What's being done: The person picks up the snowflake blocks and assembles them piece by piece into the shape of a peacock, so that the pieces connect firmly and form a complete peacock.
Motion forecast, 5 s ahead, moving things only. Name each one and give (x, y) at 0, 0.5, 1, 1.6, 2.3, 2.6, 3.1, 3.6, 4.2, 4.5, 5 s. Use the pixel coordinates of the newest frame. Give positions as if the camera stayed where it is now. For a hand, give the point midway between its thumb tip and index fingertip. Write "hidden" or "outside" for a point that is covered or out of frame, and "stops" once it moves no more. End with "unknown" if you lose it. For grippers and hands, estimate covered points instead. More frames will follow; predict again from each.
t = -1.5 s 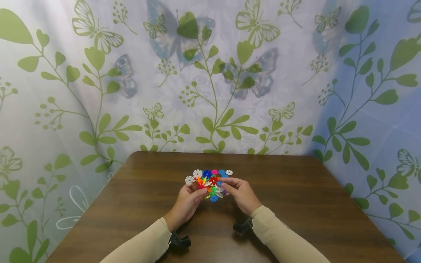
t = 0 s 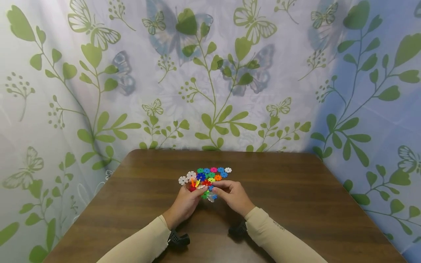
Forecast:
blue snowflake block: (213, 197) (213, 197) (213, 197) (213, 197) (213, 197) (213, 197) (216, 201) (219, 182) (216, 190) (216, 191) (212, 188)
left hand: (208, 182) (204, 181) (206, 183) (212, 187) (212, 186) (208, 183) (202, 181) (207, 184) (212, 192) (213, 191) (208, 183)
right hand: (216, 186) (226, 193) (222, 186) (220, 187) (219, 190) (224, 183) (220, 203) (224, 184) (219, 188) (219, 189) (222, 189)

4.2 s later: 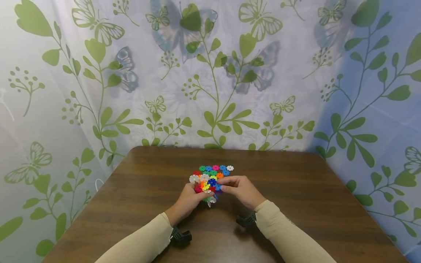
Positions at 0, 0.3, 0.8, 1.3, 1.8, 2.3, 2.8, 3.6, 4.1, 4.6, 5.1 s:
white snowflake block: (220, 183) (220, 183) (220, 183) (223, 191) (223, 195) (225, 189) (221, 181) (215, 181) (214, 183) stops
left hand: (214, 190) (215, 189) (210, 181) stops
right hand: (222, 187) (221, 187) (224, 187) (226, 194) (226, 196) (227, 189) (224, 183) (220, 183) stops

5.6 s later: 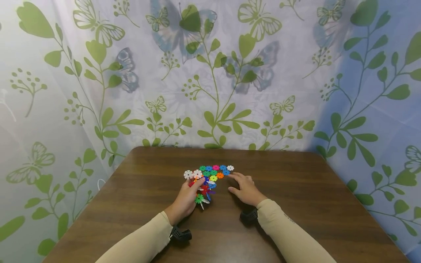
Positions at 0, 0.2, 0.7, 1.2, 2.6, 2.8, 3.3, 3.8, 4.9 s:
white snowflake block: (230, 168) (230, 168) (230, 168) (235, 176) (211, 180) (210, 181) (212, 184) (212, 179) (212, 179)
blue snowflake block: (226, 172) (226, 172) (226, 172) (226, 172) hidden hidden hidden hidden (230, 181)
right hand: (232, 182) (235, 178) (235, 171) (236, 176) (215, 181) (215, 182) (216, 183) (218, 176) (233, 183)

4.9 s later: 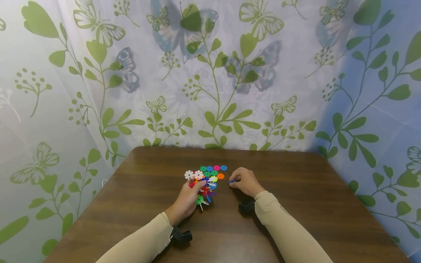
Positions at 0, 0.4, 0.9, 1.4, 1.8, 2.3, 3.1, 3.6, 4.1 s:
purple snowflake block: (213, 194) hidden hidden hidden hidden hidden (213, 203) (213, 205) hidden
blue snowflake block: (231, 182) (225, 171) (218, 177) (216, 179) (213, 181) (214, 184) (214, 184) (215, 187) hidden
left hand: (204, 179) (205, 179) (207, 180) (208, 180) (210, 181) (212, 185) (213, 184) (214, 186) (206, 180)
right hand: (233, 184) (228, 174) (221, 178) (221, 180) (218, 181) (217, 183) (218, 183) (219, 186) (221, 172)

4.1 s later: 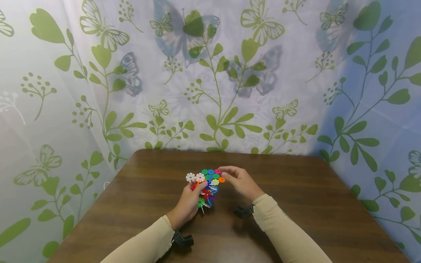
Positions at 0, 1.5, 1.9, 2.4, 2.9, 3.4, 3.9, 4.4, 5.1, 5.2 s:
blue snowflake block: hidden (228, 180) (231, 183) (218, 177) (212, 178) (212, 181) (213, 184) (214, 182) hidden hidden
right hand: (222, 174) (230, 182) (231, 183) (220, 176) (216, 180) (216, 181) (216, 184) (218, 177) (225, 189) (226, 191)

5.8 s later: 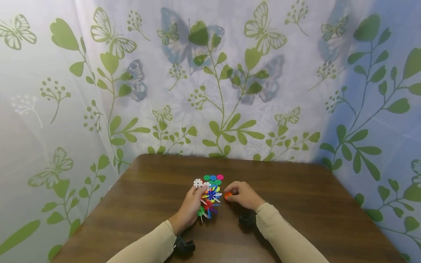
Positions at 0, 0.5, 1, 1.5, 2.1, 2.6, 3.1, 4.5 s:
orange snowflake block: (228, 196) (223, 180) (218, 185) (218, 186) (218, 188) (218, 184) (212, 180) (213, 182)
right hand: (228, 197) (226, 181) (221, 185) (222, 184) (222, 187) (222, 181) (227, 181) (229, 179)

